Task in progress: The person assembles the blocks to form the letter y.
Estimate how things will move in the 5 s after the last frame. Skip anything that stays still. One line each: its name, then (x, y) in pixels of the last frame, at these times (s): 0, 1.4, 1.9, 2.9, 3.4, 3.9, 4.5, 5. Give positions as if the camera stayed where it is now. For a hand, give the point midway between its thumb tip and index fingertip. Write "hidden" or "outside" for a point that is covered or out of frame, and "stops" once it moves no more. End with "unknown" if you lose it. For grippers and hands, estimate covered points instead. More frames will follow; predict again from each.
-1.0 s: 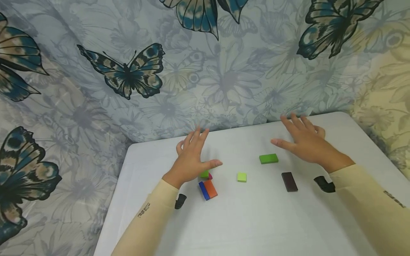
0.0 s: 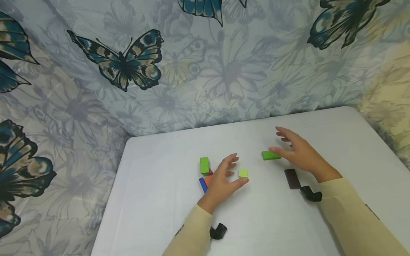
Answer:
small lime square block: (243, 174) (245, 169) (248, 169) (251, 169) (253, 168) (254, 166) stops
left hand: (248, 167) (250, 171) (250, 173) (255, 172) (256, 170) stops
right hand: (279, 138) (282, 146) (278, 147) (276, 149) (274, 151) stops

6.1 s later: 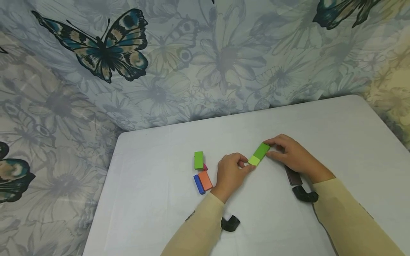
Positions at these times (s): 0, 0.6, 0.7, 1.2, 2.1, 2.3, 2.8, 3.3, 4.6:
dark brown rectangular block: (293, 177) (293, 177) (293, 177) (293, 177) (293, 177) (293, 177) (293, 177) (293, 177) (293, 159)
right hand: (272, 149) (272, 148) (273, 148) (274, 146) (288, 144) (293, 146) (299, 155) (297, 165) (298, 160)

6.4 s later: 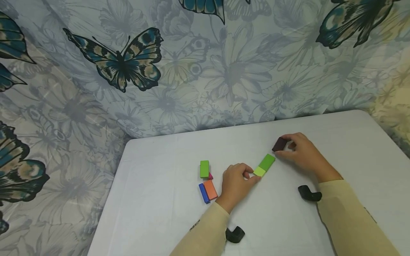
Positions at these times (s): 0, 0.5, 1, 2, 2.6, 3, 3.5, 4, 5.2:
left hand: (263, 175) (263, 175) (262, 175) (263, 175) (263, 175) (263, 175) (259, 169) (234, 158) (211, 170)
right hand: (286, 145) (286, 143) (287, 144) (285, 146) (285, 146) (285, 146) (286, 146) (286, 146) (276, 153)

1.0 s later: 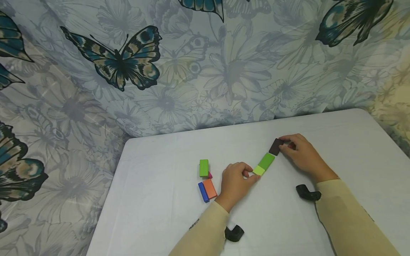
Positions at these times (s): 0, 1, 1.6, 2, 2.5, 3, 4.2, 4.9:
left hand: (262, 174) (262, 174) (262, 174) (263, 174) (258, 168) (233, 158) (211, 169) (209, 167)
right hand: (286, 143) (284, 145) (284, 145) (285, 145) (286, 145) (286, 145) (275, 152) (275, 153)

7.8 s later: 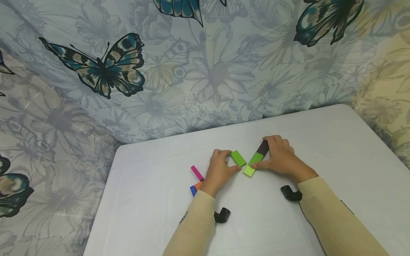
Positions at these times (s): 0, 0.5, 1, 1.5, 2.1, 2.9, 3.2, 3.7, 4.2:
left hand: (242, 160) (243, 160) (244, 160) (243, 161) (244, 160) (230, 150) (214, 148) (202, 157) (204, 169)

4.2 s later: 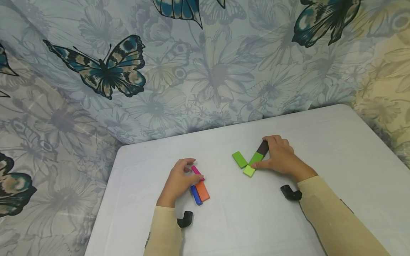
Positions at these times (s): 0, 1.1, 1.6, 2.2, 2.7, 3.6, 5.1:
magenta rectangular block: (197, 171) (191, 171) (193, 169) (208, 159) (213, 162) (221, 157) (232, 145)
left hand: (205, 169) (197, 175) (198, 173) (212, 161) (216, 164) (223, 159) (235, 144)

